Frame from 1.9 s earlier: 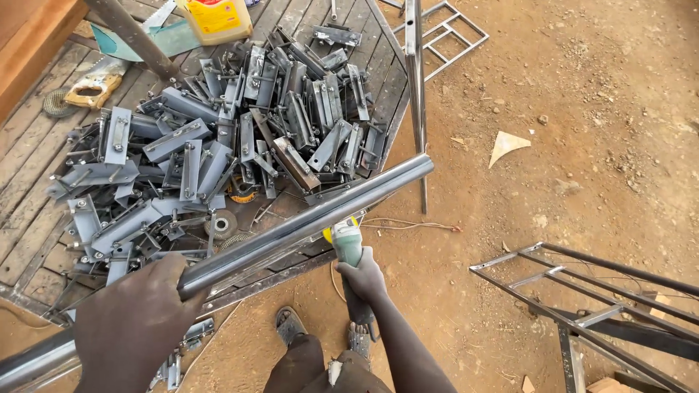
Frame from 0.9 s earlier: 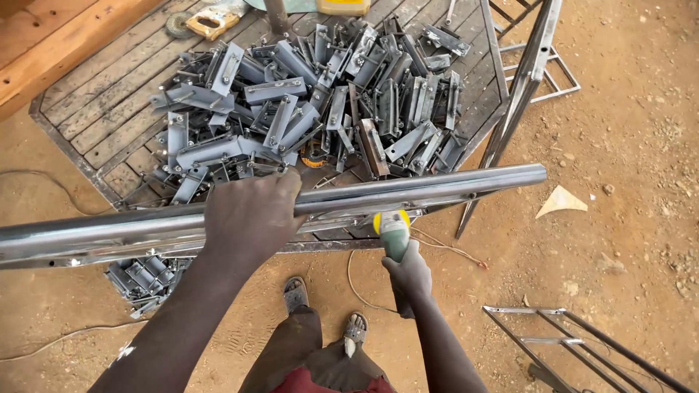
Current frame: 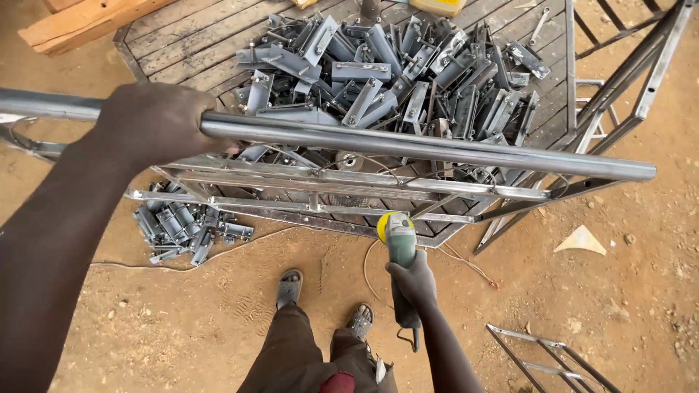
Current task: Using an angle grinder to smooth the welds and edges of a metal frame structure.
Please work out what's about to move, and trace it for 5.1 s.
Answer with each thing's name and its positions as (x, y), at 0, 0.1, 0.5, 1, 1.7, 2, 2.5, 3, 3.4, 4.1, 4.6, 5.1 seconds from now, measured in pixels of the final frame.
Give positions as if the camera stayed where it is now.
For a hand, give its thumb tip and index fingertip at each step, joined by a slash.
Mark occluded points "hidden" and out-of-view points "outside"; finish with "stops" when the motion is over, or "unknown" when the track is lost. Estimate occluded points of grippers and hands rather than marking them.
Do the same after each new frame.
welded metal frame with round top tube: (300, 135) (298, 138) (262, 131) (249, 112) (246, 117) (247, 113) (245, 112) (254, 112) (251, 120) (257, 133) stops
green angle grinder with yellow disc: (402, 253) (391, 245) (357, 262) (412, 230) (373, 234) (381, 231) (240, 223) (172, 219) (252, 228) (286, 242) (309, 243) (363, 247)
left hand: (239, 145)/(204, 131) (242, 148)/(215, 140) (248, 151)/(206, 123) (249, 128)/(219, 104) (248, 132)/(221, 104) (260, 141)/(226, 105) (245, 101)/(222, 111) (244, 104)/(222, 108) (242, 113)/(219, 115) (244, 130)/(219, 130) (251, 132)/(224, 128) (246, 131)/(226, 125)
right hand: (388, 267)/(406, 263) (378, 256)/(396, 254) (344, 266)/(359, 267) (394, 229)/(412, 237) (356, 237)/(377, 240) (361, 228)/(385, 236) (219, 238)/(251, 235) (158, 244)/(190, 230) (230, 245)/(263, 235) (264, 250)/(294, 254) (289, 247)/(316, 255) (344, 247)/(367, 255)

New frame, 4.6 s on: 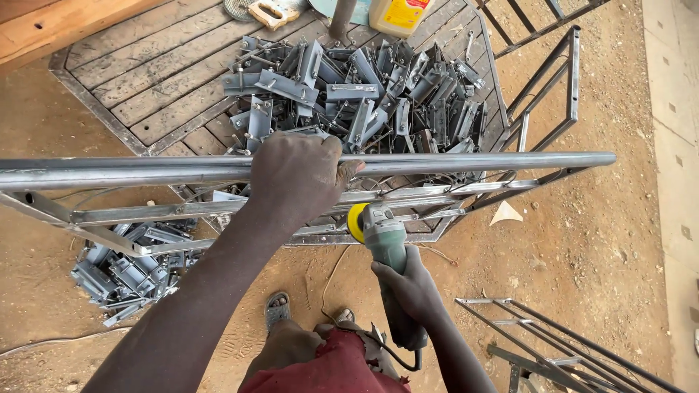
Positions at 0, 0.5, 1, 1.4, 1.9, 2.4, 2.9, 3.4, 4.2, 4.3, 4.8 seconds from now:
welded metal frame with round top tube: (366, 166) (367, 165) (366, 161) (368, 169) (371, 174) (372, 177) (371, 181) (347, 175) (344, 158) (341, 160) (341, 153)
green angle grinder with yellow disc: (389, 257) (431, 251) (399, 254) (417, 257) (440, 255) (430, 261) (407, 261) (440, 260) (380, 246) (370, 249) (349, 256)
left hand: (361, 166)/(325, 163) (364, 165)/(329, 161) (360, 161)/(325, 157) (363, 169)/(328, 165) (367, 171)/(330, 170) (364, 171)/(332, 172) (363, 170)/(333, 174) (323, 158)/(311, 172) (157, 123)/(143, 163) (156, 120)/(140, 161) (154, 109)/(138, 160)
right hand: (375, 264)/(395, 267) (417, 254)/(432, 257) (382, 266)/(400, 265) (402, 269)/(419, 269) (426, 260)/(440, 259) (418, 271)/(430, 270) (396, 269)/(407, 263) (430, 275)/(438, 268) (367, 264)/(382, 246) (357, 269)/(373, 252) (338, 281)/(356, 260)

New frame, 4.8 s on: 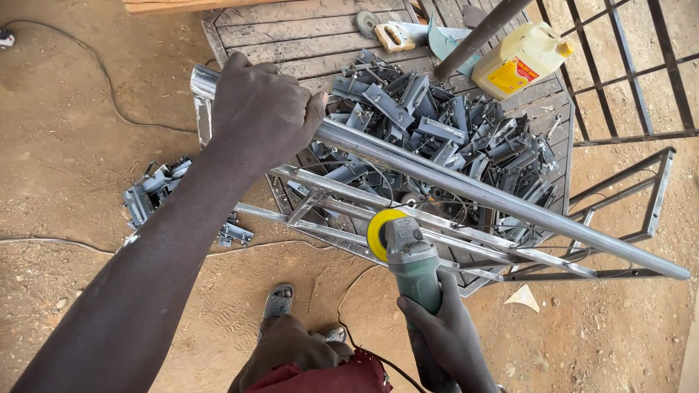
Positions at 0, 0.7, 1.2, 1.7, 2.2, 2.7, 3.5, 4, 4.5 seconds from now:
welded metal frame with round top tube: (464, 188) (473, 193) (471, 193) (475, 194) (464, 202) (409, 195) (415, 198) (432, 203) (451, 208)
green angle grinder with yellow disc: (418, 281) (409, 283) (406, 284) (415, 281) (384, 274) (320, 259) (261, 254) (327, 276) (254, 265)
left hand: (327, 93)/(287, 128) (324, 96)/(295, 119) (324, 96)/(287, 121) (324, 94)/(285, 132) (329, 115)/(292, 140) (313, 158)/(300, 155) (317, 155)/(311, 149) (316, 161)/(316, 150) (307, 152)/(309, 142)
right hand: (403, 300)/(421, 287) (394, 302)/(410, 285) (390, 303)/(410, 289) (401, 303)/(412, 282) (367, 293)/(384, 279) (298, 275)/(322, 271) (241, 252)/(265, 249) (309, 275)/(327, 287) (220, 282)/(266, 271)

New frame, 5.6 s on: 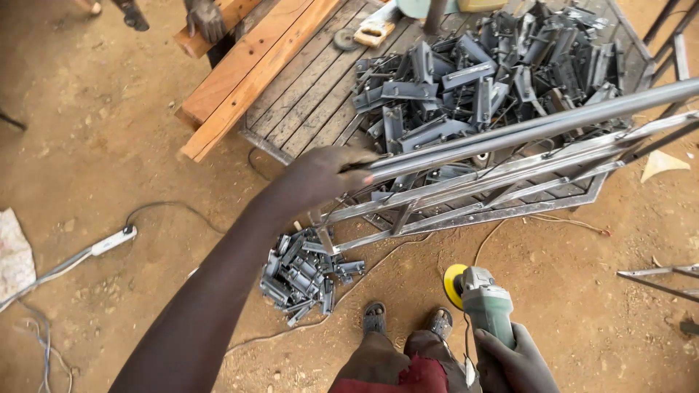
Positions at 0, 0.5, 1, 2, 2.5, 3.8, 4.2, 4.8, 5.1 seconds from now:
welded metal frame with round top tube: (519, 134) (533, 122) (525, 135) (625, 160) (524, 166) (498, 146) (502, 152) (512, 161) (508, 161)
green angle grinder with yellow disc: (489, 317) (529, 338) (507, 339) outside outside (302, 296) (302, 301) (285, 293) (288, 286)
left hand: (371, 180)/(375, 158) (311, 203)/(301, 181) (327, 209)/(298, 190) (496, 202)/(454, 175) (465, 183)/(446, 182) (459, 152)/(433, 160) (460, 159)/(435, 165) (463, 171)/(443, 174) (462, 168)/(439, 172)
right hand: (478, 331)/(487, 334) (518, 342)/(519, 349) (497, 341)/(499, 348) outside outside (288, 293)/(299, 288) (285, 297)/(299, 291) (262, 293)/(283, 285) (263, 295)/(290, 274)

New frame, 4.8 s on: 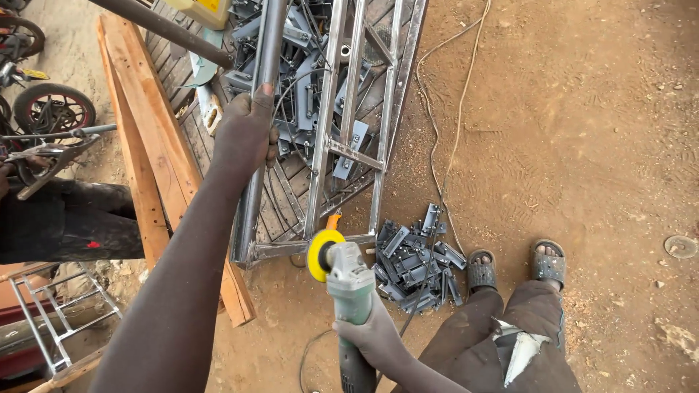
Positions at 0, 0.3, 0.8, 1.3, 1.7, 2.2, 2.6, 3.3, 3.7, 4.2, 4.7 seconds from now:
welded metal frame with round top tube: (272, 33) (272, 37) (272, 33) (277, 27) (280, 31) (283, 26) (283, 27) (296, 24) (293, 24) (294, 26) (293, 30)
green angle grinder with yellow disc: (351, 303) (329, 300) (325, 301) (328, 300) (331, 301) (335, 300) (331, 307) (347, 295) (347, 296) (347, 297) (344, 301)
left hand: (267, 87)/(276, 107) (265, 87)/(272, 110) (265, 88)/(271, 104) (268, 87)/(251, 95) (272, 89)/(263, 93) (273, 87)/(271, 96) (273, 85)/(270, 93) (286, 87)/(269, 89) (284, 86)/(266, 90) (285, 85)/(272, 89) (286, 84)/(291, 105)
right hand: (336, 325)/(345, 301) (317, 329)/(323, 292) (316, 334)/(318, 293) (320, 336)/(317, 288) (326, 335)/(318, 286) (335, 335)/(335, 301) (334, 340)/(338, 309) (339, 330)/(337, 285) (343, 332)/(346, 297) (346, 333)/(350, 301) (347, 337)/(344, 301)

